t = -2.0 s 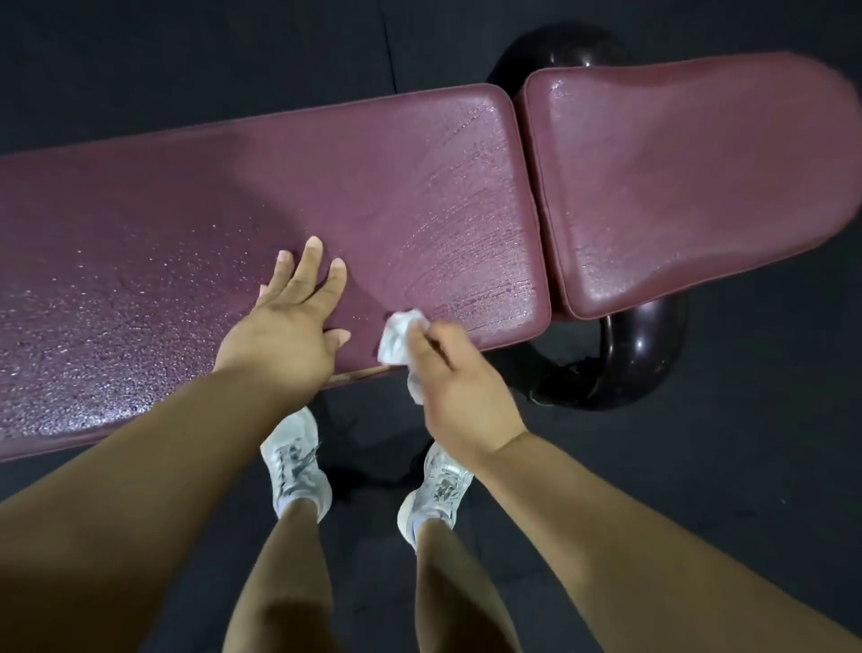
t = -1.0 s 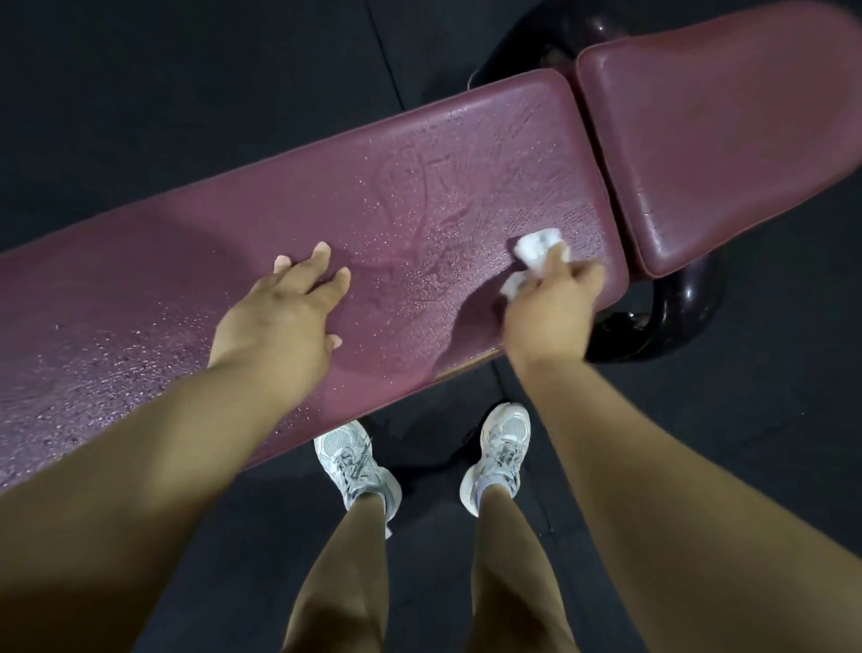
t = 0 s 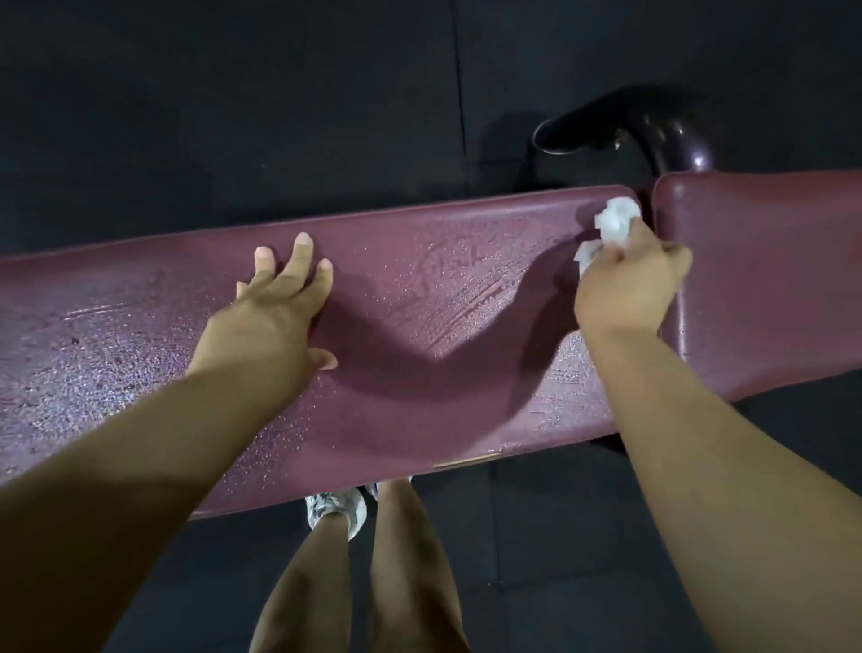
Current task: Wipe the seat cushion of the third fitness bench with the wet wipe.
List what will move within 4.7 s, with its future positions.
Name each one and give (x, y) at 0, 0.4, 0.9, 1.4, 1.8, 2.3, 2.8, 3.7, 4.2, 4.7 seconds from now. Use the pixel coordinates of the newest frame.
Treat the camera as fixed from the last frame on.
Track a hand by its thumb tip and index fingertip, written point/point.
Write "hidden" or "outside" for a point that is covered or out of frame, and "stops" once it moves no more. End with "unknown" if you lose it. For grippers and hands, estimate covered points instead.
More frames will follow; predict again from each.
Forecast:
crumpled white wet wipe: (614, 222) (436, 270) (372, 260) (253, 271) (387, 214) (440, 292) (455, 370) (297, 467) (186, 481) (56, 496)
left hand: (338, 354)/(329, 254) (338, 350)/(328, 249) (331, 350)/(319, 251) (205, 350)/(178, 237) (190, 364)/(164, 252) (180, 367)/(164, 260) (181, 375)/(169, 280) (144, 486)/(148, 402) (45, 489)/(62, 417) outside
right hand: (611, 245)/(626, 209) (428, 291)/(438, 292) (363, 263)/(398, 264) (273, 306)/(255, 270) (387, 256)/(402, 203) (422, 322)/(459, 276) (438, 402)/(467, 356) (303, 499)/(308, 443) (208, 520)/(196, 454) (78, 519)/(86, 469)

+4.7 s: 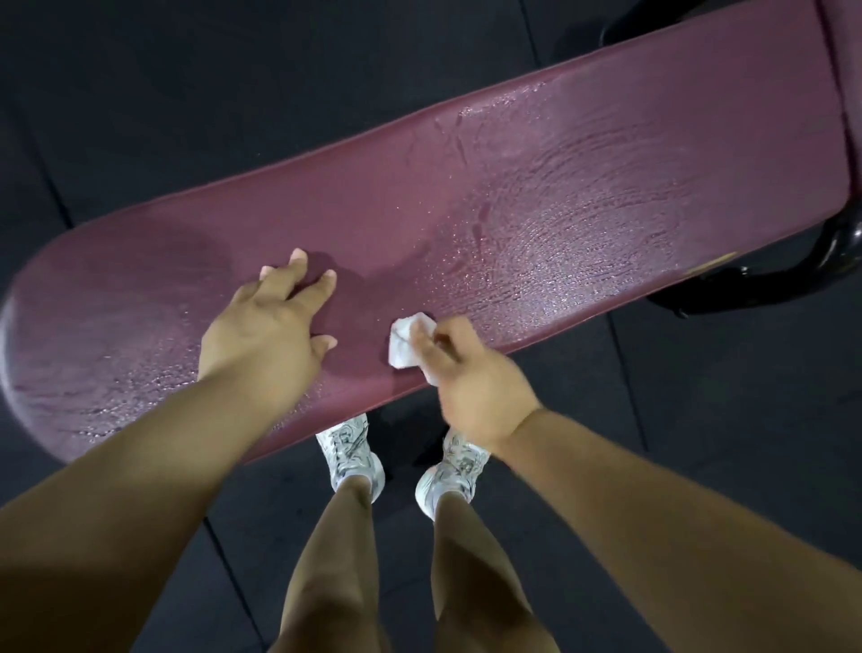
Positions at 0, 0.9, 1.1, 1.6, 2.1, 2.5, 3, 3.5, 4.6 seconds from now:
crumpled white wet wipe: (408, 341) (458, 148) (371, 238) (312, 186) (314, 169) (311, 149) (333, 174) (360, 257) (391, 345)
left hand: (337, 328)/(331, 260) (301, 283)/(289, 200) (299, 285)/(287, 200) (303, 285)/(288, 199) (295, 286)/(282, 199) (147, 314)/(128, 223) (145, 310)/(129, 220) (149, 313)/(131, 229) (194, 455)/(153, 366)
right hand: (437, 351)/(421, 318) (462, 187)/(481, 134) (377, 245)/(381, 233) (332, 199)/(310, 179) (337, 181)/(322, 157) (311, 180)/(314, 153) (318, 199)/(325, 181) (354, 290)/(373, 236) (399, 375)/(401, 344)

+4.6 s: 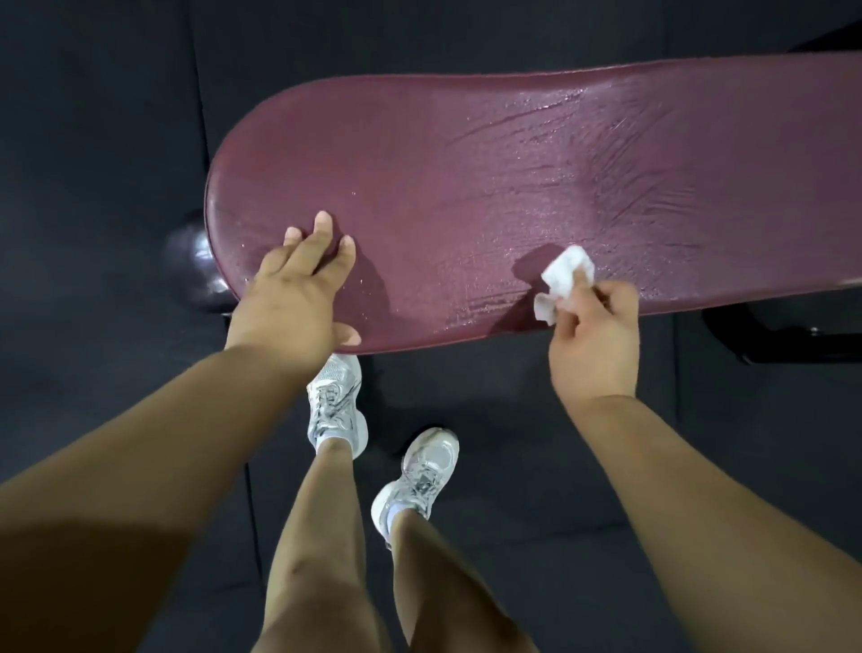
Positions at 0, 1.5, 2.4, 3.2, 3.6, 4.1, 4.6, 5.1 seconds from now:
crumpled white wet wipe: (566, 272) (294, 281) (293, 100) (243, 183) (324, 346) (183, 174) (196, 230) (200, 180)
left hand: (358, 326)/(349, 228) (244, 249)/(222, 181) (240, 244)/(215, 175) (221, 327)/(214, 309) (223, 361)/(220, 346) (173, 364)/(179, 356) (119, 349)/(128, 337) (149, 279)/(160, 275)
right hand: (571, 301)/(571, 275) (308, 302)/(292, 271) (300, 134)/(293, 112) (253, 178)/(239, 174) (358, 338)/(346, 355) (193, 181)/(196, 163) (193, 220)/(195, 205) (199, 167)/(217, 178)

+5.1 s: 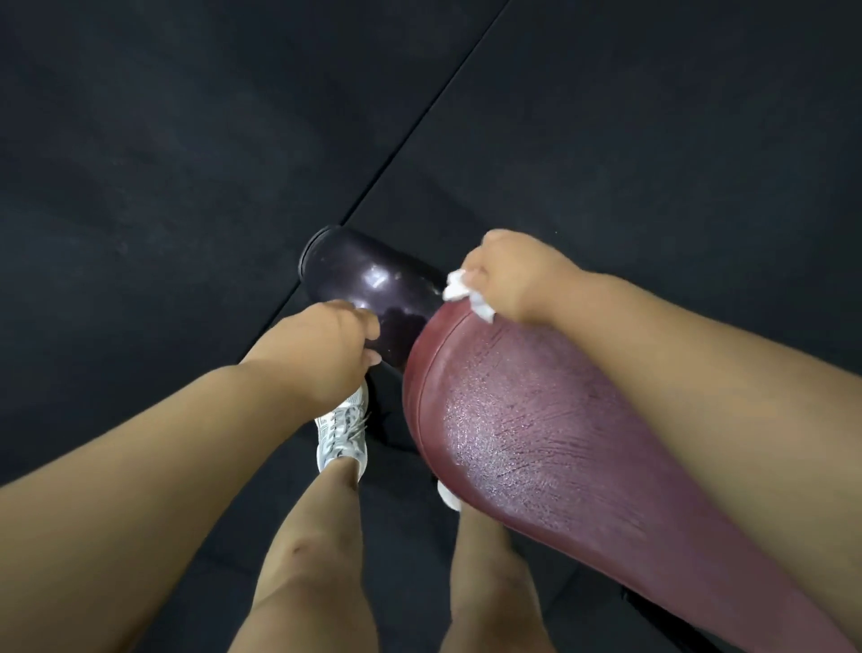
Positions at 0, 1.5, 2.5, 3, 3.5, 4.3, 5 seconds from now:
crumpled white wet wipe: (463, 289) (673, 348) (775, 438) (747, 409) (803, 461) outside outside
left hand: (376, 346)/(375, 334) (648, 356)/(646, 315) (705, 391)/(696, 364) (727, 410)/(712, 376) (799, 471)/(783, 434) (850, 498)/(835, 461) outside/(854, 497)
right hand: (472, 282)/(477, 300) (700, 369)/(658, 339) (810, 464)/(777, 436) (777, 439)/(732, 402) (824, 475)/(793, 452) outside/(853, 503) outside

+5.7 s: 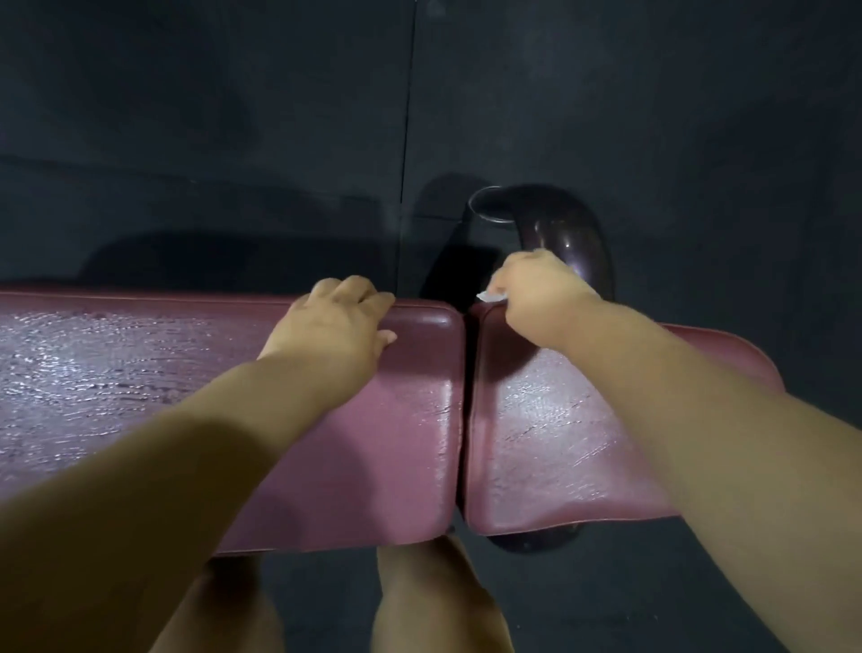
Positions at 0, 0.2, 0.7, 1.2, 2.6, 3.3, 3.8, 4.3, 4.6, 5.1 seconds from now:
crumpled white wet wipe: (492, 295) (579, 303) (599, 310) (627, 314) (789, 385) (777, 441) (760, 493) (693, 526) (720, 508) (707, 525)
left hand: (395, 321)/(392, 281) (446, 321)/(435, 287) (467, 323)/(457, 290) (543, 335)/(549, 296) (741, 402)/(728, 329) (745, 445)/(744, 375) (742, 449)/(746, 378) (659, 511)/(680, 467) (629, 514)/(688, 484) (585, 511)/(618, 479)
right hand: (513, 295)/(493, 294) (610, 307)/(571, 312) (614, 311)/(579, 303) (645, 328)/(610, 311) (792, 382)/(780, 361) (780, 454)/(766, 427) (764, 497)/(763, 504) (685, 526)/(708, 538) (719, 510)/(730, 516) (708, 523)/(715, 539)

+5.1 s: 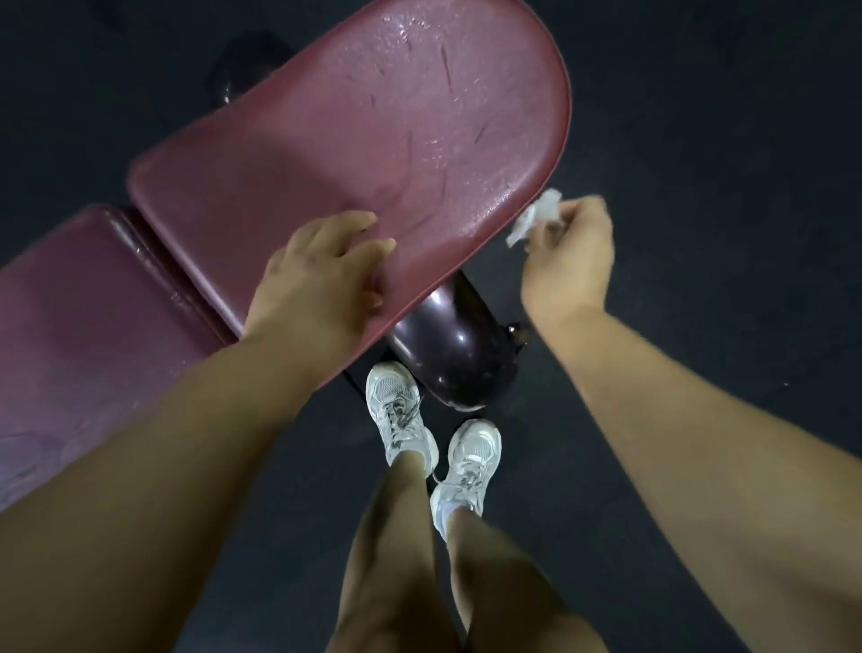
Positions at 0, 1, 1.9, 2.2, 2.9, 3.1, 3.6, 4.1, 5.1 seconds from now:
crumpled white wet wipe: (537, 215) (310, 407) (254, 458) (123, 553) (48, 607) (79, 581) outside outside outside
left hand: (372, 298)/(386, 241) (228, 430)/(245, 400) (85, 533)/(91, 486) (35, 574)/(48, 518) outside outside outside outside outside
right hand: (549, 215)/(543, 219) (341, 402)/(303, 436) (257, 466)/(242, 471) (153, 560)/(107, 574) (73, 611)/(39, 620) (90, 586)/(75, 581) (37, 634)/outside outside outside

